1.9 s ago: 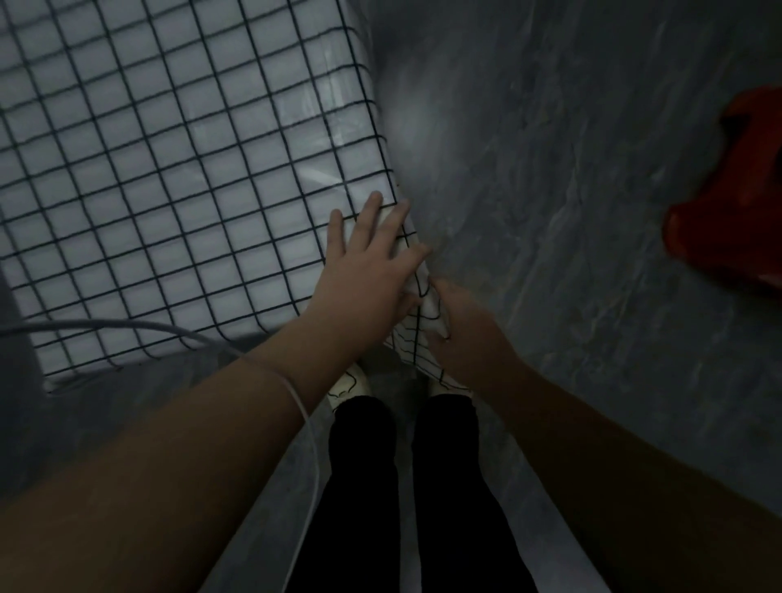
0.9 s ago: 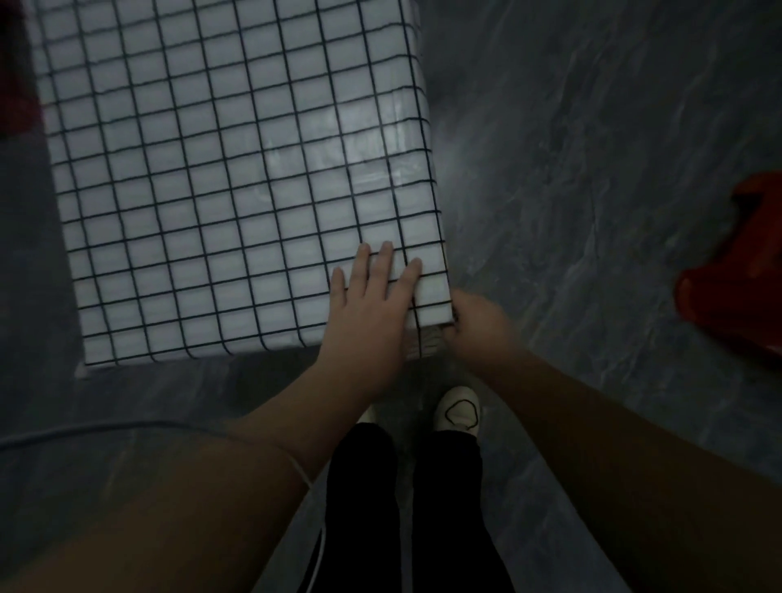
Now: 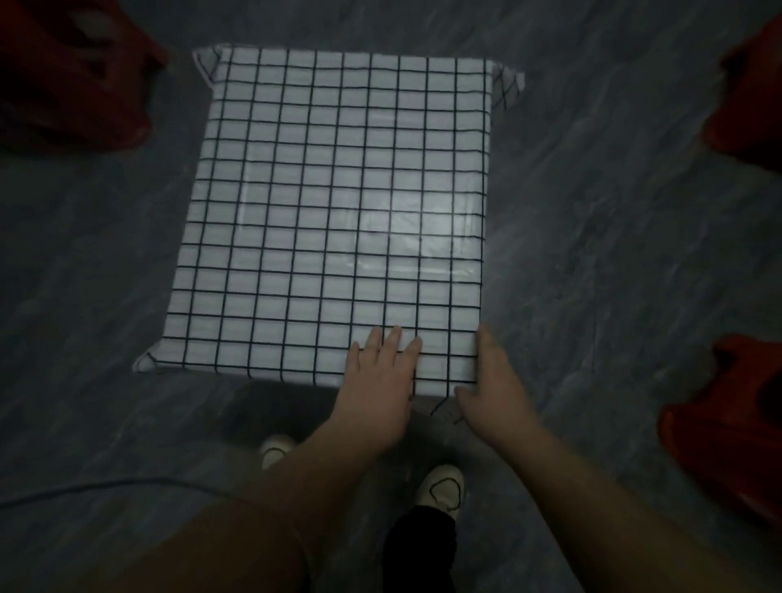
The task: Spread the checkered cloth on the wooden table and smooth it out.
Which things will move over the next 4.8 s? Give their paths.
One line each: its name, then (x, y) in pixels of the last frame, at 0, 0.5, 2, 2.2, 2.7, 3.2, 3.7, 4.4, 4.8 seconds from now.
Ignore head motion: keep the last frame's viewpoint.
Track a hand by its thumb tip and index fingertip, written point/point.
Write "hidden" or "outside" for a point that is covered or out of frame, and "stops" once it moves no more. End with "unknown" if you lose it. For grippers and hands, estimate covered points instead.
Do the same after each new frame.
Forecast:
white checkered tablecloth: (342, 214) (312, 210) (277, 198) (280, 196) (326, 198) (329, 181) (338, 189) (334, 182) (336, 175)
left hand: (407, 392)/(416, 328) (275, 392)/(277, 333) (156, 370)/(165, 330) (150, 342)/(150, 295) (287, 332)/(291, 291) (258, 300)/(253, 257) (276, 272)/(275, 234) (250, 279)/(239, 240) (242, 272)/(234, 235)
right hand: (448, 379)/(467, 317) (368, 374)/(389, 318) (177, 365)/(163, 321) (226, 334)/(229, 301) (336, 330)/(345, 290) (361, 308)/(381, 270) (312, 269)/(320, 232) (290, 281)/(298, 244) (292, 277)/(300, 237)

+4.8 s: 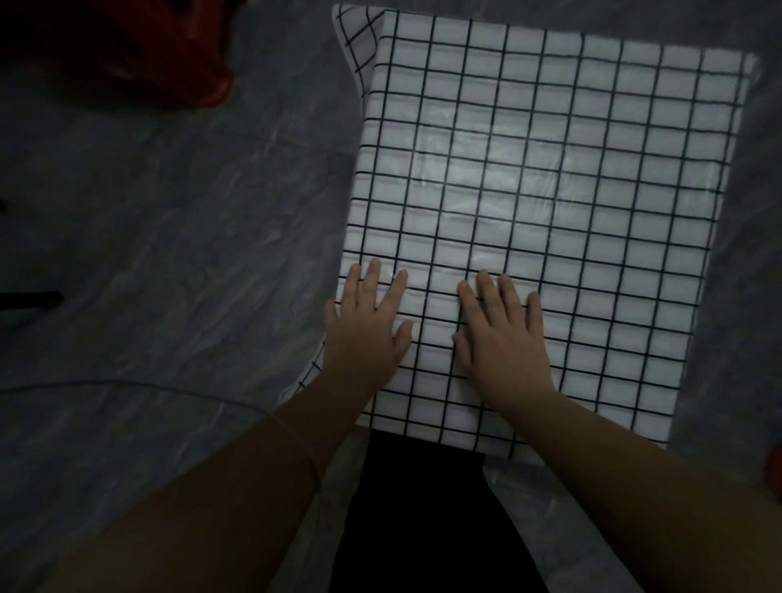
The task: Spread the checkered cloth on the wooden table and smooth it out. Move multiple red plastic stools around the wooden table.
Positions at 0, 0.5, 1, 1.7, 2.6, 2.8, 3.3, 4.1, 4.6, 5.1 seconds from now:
white checkered tablecloth: (532, 220) (517, 236) (501, 252) (496, 278) (503, 254) (503, 254) (496, 261) (495, 204) stops
left hand: (404, 323)/(394, 276) (444, 339)/(450, 293) (460, 296)/(462, 249) (440, 164)/(443, 114) (524, 70)/(542, 13) (505, 61)/(515, 17) (445, 47)/outside unknown
right hand: (461, 334)/(470, 286) (486, 341)/(496, 293) (547, 293)/(569, 246) (619, 184)/(640, 140) (553, 84)/(560, 37) (581, 74)/(590, 33) (663, 86)/(687, 40) unknown

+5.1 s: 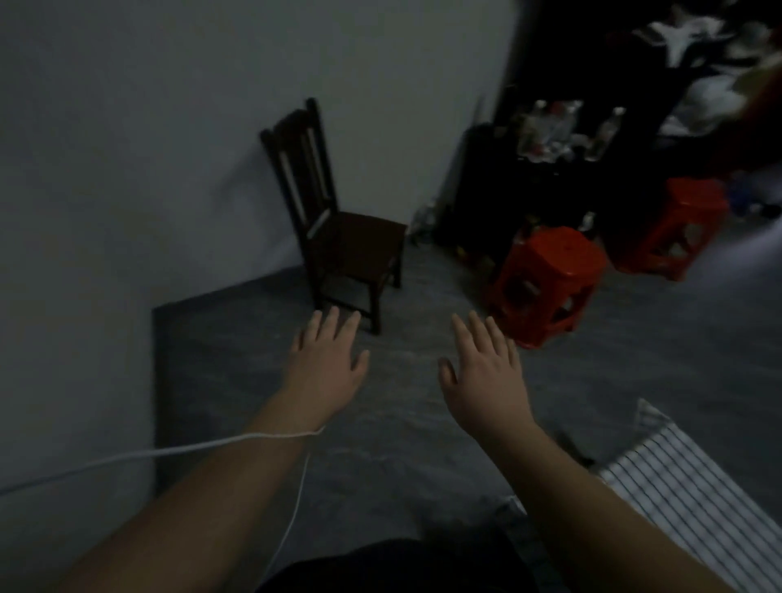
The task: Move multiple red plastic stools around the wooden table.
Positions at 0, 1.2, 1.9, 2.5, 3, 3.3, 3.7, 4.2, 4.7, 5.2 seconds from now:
red plastic stool: (550, 281) (550, 281) (550, 281) (550, 281) (544, 288) (540, 297) (563, 284) (639, 247) (649, 280) (589, 340)
left hand: (365, 347)/(353, 307) (459, 190)/(447, 170) (537, 155)/(538, 144) (584, 180)/(586, 174) (566, 229)/(566, 221) (559, 235)/(559, 226) (581, 216)/(582, 207) (657, 143)/(665, 133) (697, 149)/(727, 141) (650, 197)/(693, 192)
right hand: (441, 355)/(458, 313) (504, 189)/(512, 166) (570, 158)/(586, 148) (612, 194)/(629, 196) (593, 257)/(606, 261) (592, 264)/(592, 273) (613, 246)/(614, 256) (685, 179)/(691, 195) (671, 178)/(693, 199) (587, 223)/(598, 240)

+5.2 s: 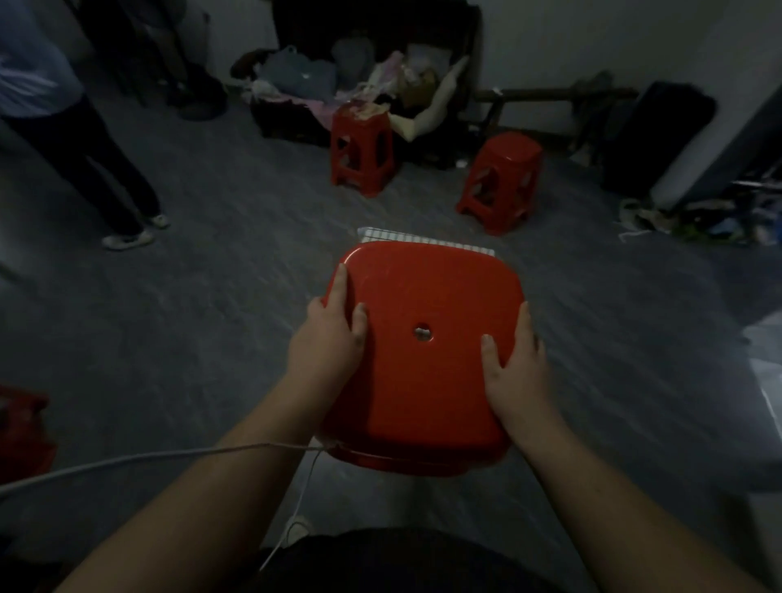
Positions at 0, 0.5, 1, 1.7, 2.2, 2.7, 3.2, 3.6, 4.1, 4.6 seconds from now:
red plastic stool: (423, 342) (424, 351) (399, 373) (402, 418) (391, 411) (391, 411) (391, 411) hidden hidden hidden
left hand: (363, 302)/(341, 262) (374, 292)/(361, 261) (353, 307)/(347, 284) (370, 368)/(365, 351) (361, 321)/(352, 311) (296, 249)/(285, 229) (51, 300)/(23, 291) outside outside outside
right hand: (485, 332)/(530, 298) (475, 325)/(516, 300) (421, 333)/(452, 319) (420, 388)/(441, 379) (414, 342)/(429, 332) (371, 249)/(385, 230) (126, 259)/(131, 233) outside outside outside

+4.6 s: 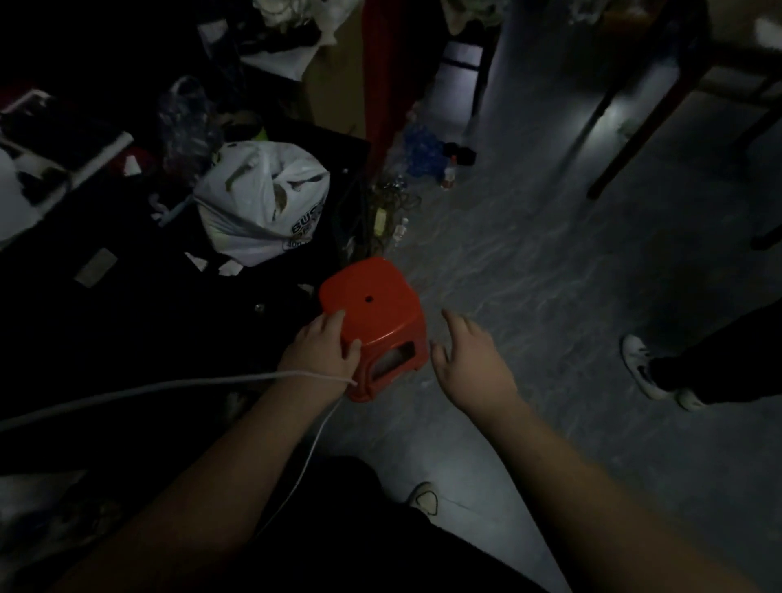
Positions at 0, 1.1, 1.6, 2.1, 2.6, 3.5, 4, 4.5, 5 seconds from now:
red plastic stool: (373, 318) hidden (400, 293) (527, 210) (727, 232) outside outside outside outside

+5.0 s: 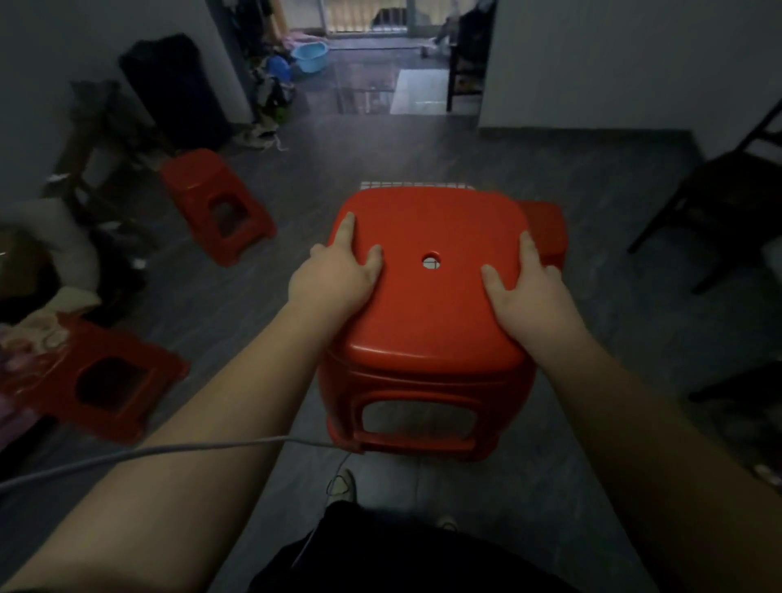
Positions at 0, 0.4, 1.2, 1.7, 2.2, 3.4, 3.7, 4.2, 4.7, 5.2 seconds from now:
red plastic stool: (430, 293) (401, 296) (408, 381) (411, 390) (378, 384) (378, 384) hidden hidden hidden hidden
red stool with floral printed seat: (92, 373) (92, 373) (92, 373) (92, 373) (92, 373) (92, 373) (92, 373) (92, 373) (92, 373) (136, 381)
left hand: (377, 244)/(347, 211) (322, 238)/(303, 209) (365, 343)/(352, 325) (368, 353)/(357, 336) (311, 286)/(313, 271) outside outside outside outside outside
right hand: (485, 265)/(530, 230) (405, 259)/(446, 230) (412, 357)/(433, 340) (413, 369)/(433, 352) (360, 285)/(370, 263) outside outside outside outside (47, 329)/(60, 310)

